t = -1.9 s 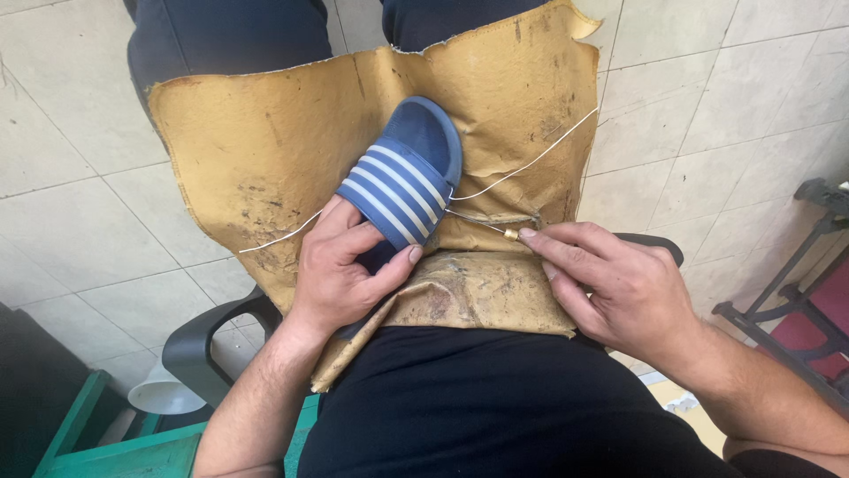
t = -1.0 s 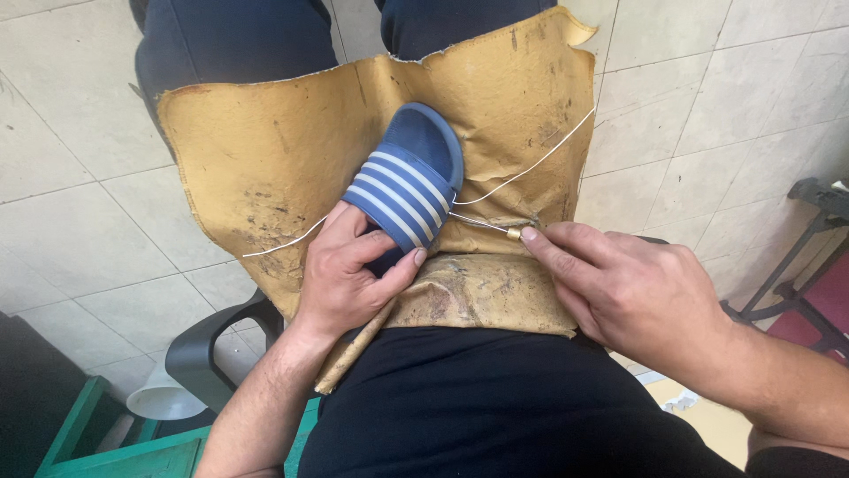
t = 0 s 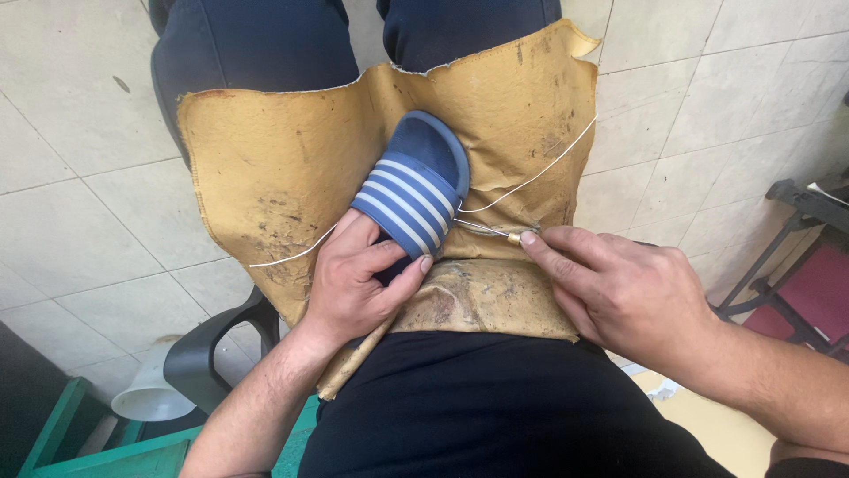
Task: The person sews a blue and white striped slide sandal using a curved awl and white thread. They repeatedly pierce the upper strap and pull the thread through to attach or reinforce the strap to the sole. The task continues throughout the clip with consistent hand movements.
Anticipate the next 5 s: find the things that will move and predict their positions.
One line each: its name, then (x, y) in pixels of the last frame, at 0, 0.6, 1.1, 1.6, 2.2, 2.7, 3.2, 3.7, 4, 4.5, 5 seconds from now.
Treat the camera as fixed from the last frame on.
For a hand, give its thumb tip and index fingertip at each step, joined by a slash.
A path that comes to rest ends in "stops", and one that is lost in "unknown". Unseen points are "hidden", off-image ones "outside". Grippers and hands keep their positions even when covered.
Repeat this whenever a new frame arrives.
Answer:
blue and white striped slide sandal: (407, 207) (408, 209) (406, 208) (405, 210) (408, 217) (406, 228) (414, 237) (409, 225) (411, 221) (410, 215) (408, 215)
awl with wooden handle: (531, 240) (524, 239) (522, 239) (516, 234) (512, 239) (515, 253) (523, 255) (525, 255) (525, 249) (521, 243) (517, 229)
left hand: (427, 255)/(412, 260) (425, 256)/(409, 256) (426, 258)/(410, 260) (421, 256)/(406, 266) (421, 267)/(413, 260) (379, 252)/(390, 245) (399, 262)/(401, 268) (373, 253)/(373, 241) (364, 231)/(365, 222) (393, 227)/(398, 231) (398, 223)/(403, 239)
right hand: (554, 277)/(525, 243) (550, 265)/(518, 238) (549, 265)/(519, 237) (544, 255)/(510, 231) (537, 254)/(506, 234) (535, 273)/(507, 243) (537, 268)/(516, 251) (544, 269)/(519, 253) (543, 266)/(519, 248) (537, 261)/(519, 241) (537, 243)/(518, 230)

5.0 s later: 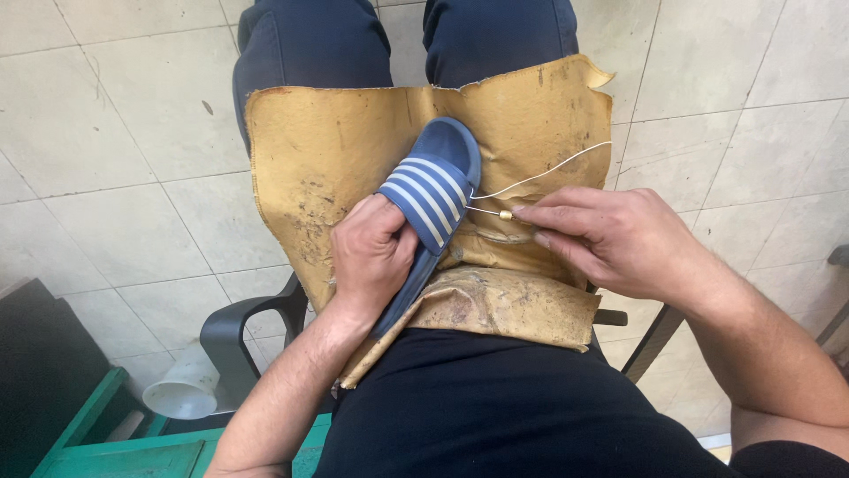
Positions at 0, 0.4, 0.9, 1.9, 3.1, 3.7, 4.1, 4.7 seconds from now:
awl with wooden handle: (521, 218) (509, 196) (516, 188) (517, 194) (565, 229) stops
left hand: (416, 209)/(419, 225) (404, 216)/(403, 233) (414, 208)/(410, 226) (412, 218)/(410, 229) (412, 213)/(410, 227) (415, 218)/(410, 228) (409, 220)/(405, 239) (402, 220)/(400, 237)
right hand: (541, 233)/(524, 221) (539, 230)/(514, 209) (540, 230)/(514, 208) (535, 237)/(511, 212) (493, 216)/(472, 209) (532, 236)/(482, 211) (503, 266)/(485, 197) (479, 233)/(468, 227)

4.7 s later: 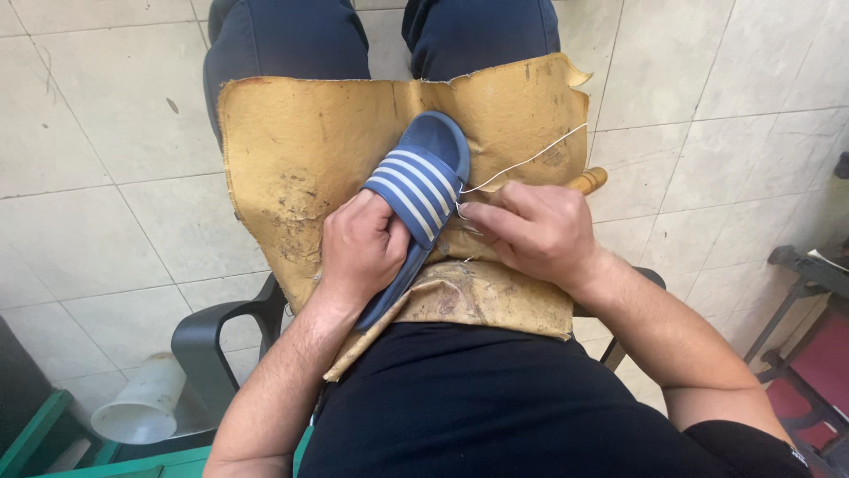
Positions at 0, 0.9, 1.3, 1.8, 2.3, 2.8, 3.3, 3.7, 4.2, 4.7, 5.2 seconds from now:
blue and white striped slide sandal: (414, 197) (413, 195) (415, 195) (410, 194) (417, 197) (414, 184) (412, 186) (435, 177) (435, 177) (428, 200) (415, 203)
white thread: (511, 169) (504, 164) (465, 204) (513, 208) (465, 200) (476, 200) (469, 207) (473, 205) (485, 220) (470, 236) (443, 234)
left hand: (393, 209)/(391, 226) (388, 204)/(388, 224) (393, 203)/(391, 223) (395, 214)/(391, 228) (358, 262)/(368, 259) (366, 256)/(382, 272) (344, 215)/(358, 239) (373, 203)/(388, 232) (348, 198)/(371, 224) (430, 240)/(420, 225) (402, 228)/(411, 221)
right hand: (475, 217)/(464, 212) (472, 215)/(471, 197) (470, 223)/(471, 219) (619, 291)/(618, 282) (460, 168)/(446, 114) (478, 230)/(474, 150) (478, 226)/(469, 159) (503, 243)/(506, 252) (483, 252)/(498, 273) (473, 298)/(473, 301) (420, 300)/(427, 304)

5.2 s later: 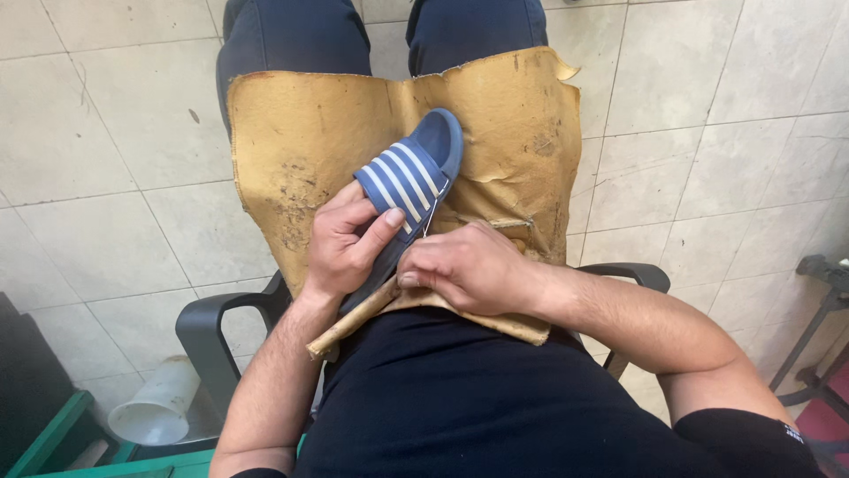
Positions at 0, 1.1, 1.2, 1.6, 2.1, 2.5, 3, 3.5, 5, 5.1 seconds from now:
blue and white striped slide sandal: (401, 187) (393, 190) (400, 190) (396, 188) (394, 188) (394, 188) (407, 155) (406, 158) (426, 165) (426, 161)
awl with wooden handle: hidden (498, 236) (498, 236) (498, 236) (498, 236) hidden hidden hidden (587, 249) (579, 249)
white thread: (430, 219) (423, 218) (428, 220) (425, 220) (426, 220) (446, 220) (461, 186) (458, 207) (527, 179) (527, 179)
left hand: (392, 215)/(401, 210) (389, 209)/(397, 201) (391, 209)/(397, 204) (390, 214)/(395, 214) (390, 211)/(395, 216) (388, 207)/(393, 213) (406, 181)/(403, 197) (407, 190)/(405, 206) (425, 210)/(419, 205) (427, 209)/(421, 202)
right hand: (402, 278)/(411, 284) (383, 284)/(393, 285) (382, 282)/(394, 283) (381, 280)/(393, 278) (392, 275)/(408, 275) (449, 261)/(454, 278) (465, 210)/(456, 197) (465, 211)/(451, 206) (587, 277)/(579, 202) (580, 273)/(580, 202)

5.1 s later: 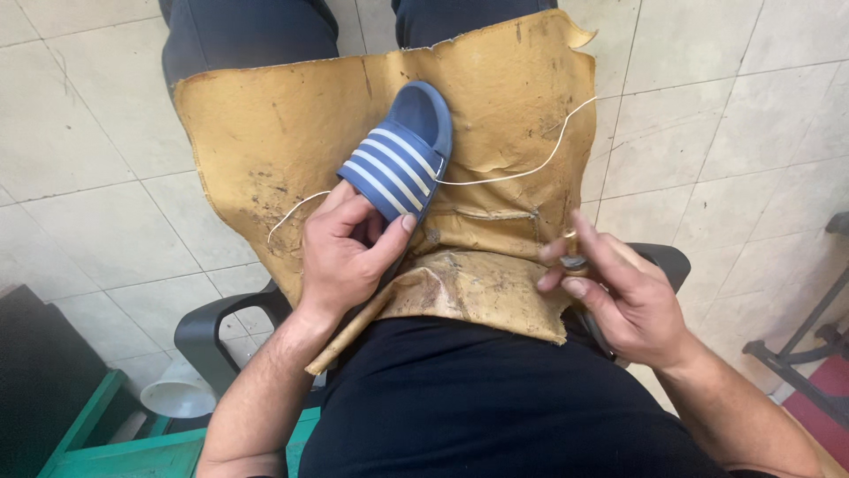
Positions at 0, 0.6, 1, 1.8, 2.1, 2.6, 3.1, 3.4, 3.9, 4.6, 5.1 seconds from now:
blue and white striped slide sandal: (391, 177) (387, 173) (387, 173) (383, 171) stops
awl with wooden handle: (573, 256) (505, 231) (504, 229) (503, 220) (503, 218) (501, 214) (499, 210) (497, 209) (493, 206) (493, 205) (485, 202)
left hand: (403, 220)/(396, 212) (408, 218)/(404, 200) (409, 217)/(407, 201) (409, 220)/(394, 227) (411, 222)/(392, 229) (407, 215)/(386, 228) (404, 215)/(375, 236) (404, 214)/(369, 239) (399, 211)/(368, 236) (399, 213)/(384, 227) (400, 215)/(381, 236)
right hand: (572, 287)/(573, 209) (517, 250)/(496, 228) (517, 250)/(493, 226) (519, 246)/(490, 208) (519, 248)/(489, 208) (517, 235)/(488, 201) (516, 230)/(486, 202) (513, 230)/(486, 202) (504, 220)/(479, 201) (509, 221)/(479, 198) (505, 214)/(470, 192)

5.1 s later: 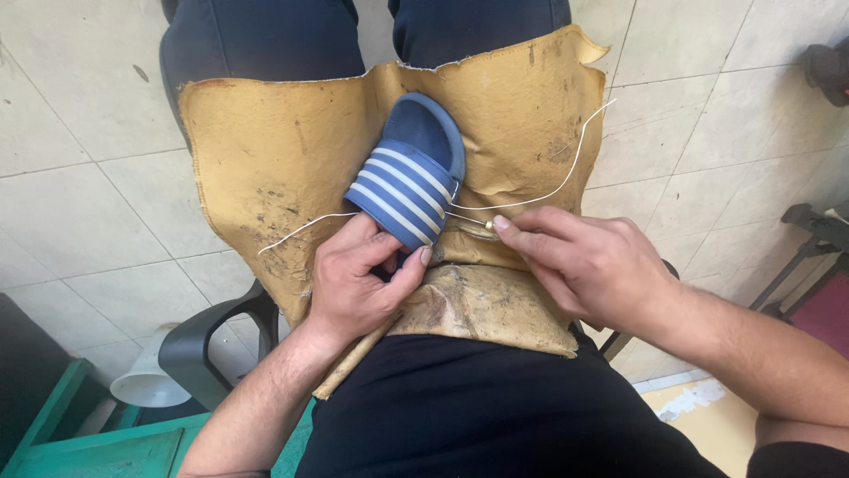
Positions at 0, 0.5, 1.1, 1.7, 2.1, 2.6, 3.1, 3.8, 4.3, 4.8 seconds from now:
blue and white striped slide sandal: (401, 197) (400, 202) (399, 221) (401, 210) (407, 206) (402, 204) stops
awl with wooden handle: (505, 230) (505, 241) (502, 269) (509, 266) (514, 257) (511, 254) (504, 246) (500, 256) (558, 277) (558, 277)
white thread: (539, 198) (539, 198) (536, 217) (542, 205) (546, 205) (542, 199) (538, 197) (540, 199) (527, 172) (528, 178)
left hand: (423, 248)/(402, 268) (421, 252)/(397, 261) (370, 237)/(378, 242) (371, 224)/(368, 223) (397, 222)/(389, 216) (386, 219)/(399, 225) (387, 216)/(400, 216) (400, 229)/(394, 234) (383, 224)/(381, 224) (403, 225)/(388, 233)
right hand: (529, 248)/(495, 226) (525, 251)/(496, 225) (523, 261)/(495, 233) (525, 265)/(499, 234) (526, 262)/(498, 228) (525, 255)/(495, 225) (525, 244)/(493, 221) (517, 259)/(489, 231) (469, 228)/(467, 212) (483, 237)/(457, 223)

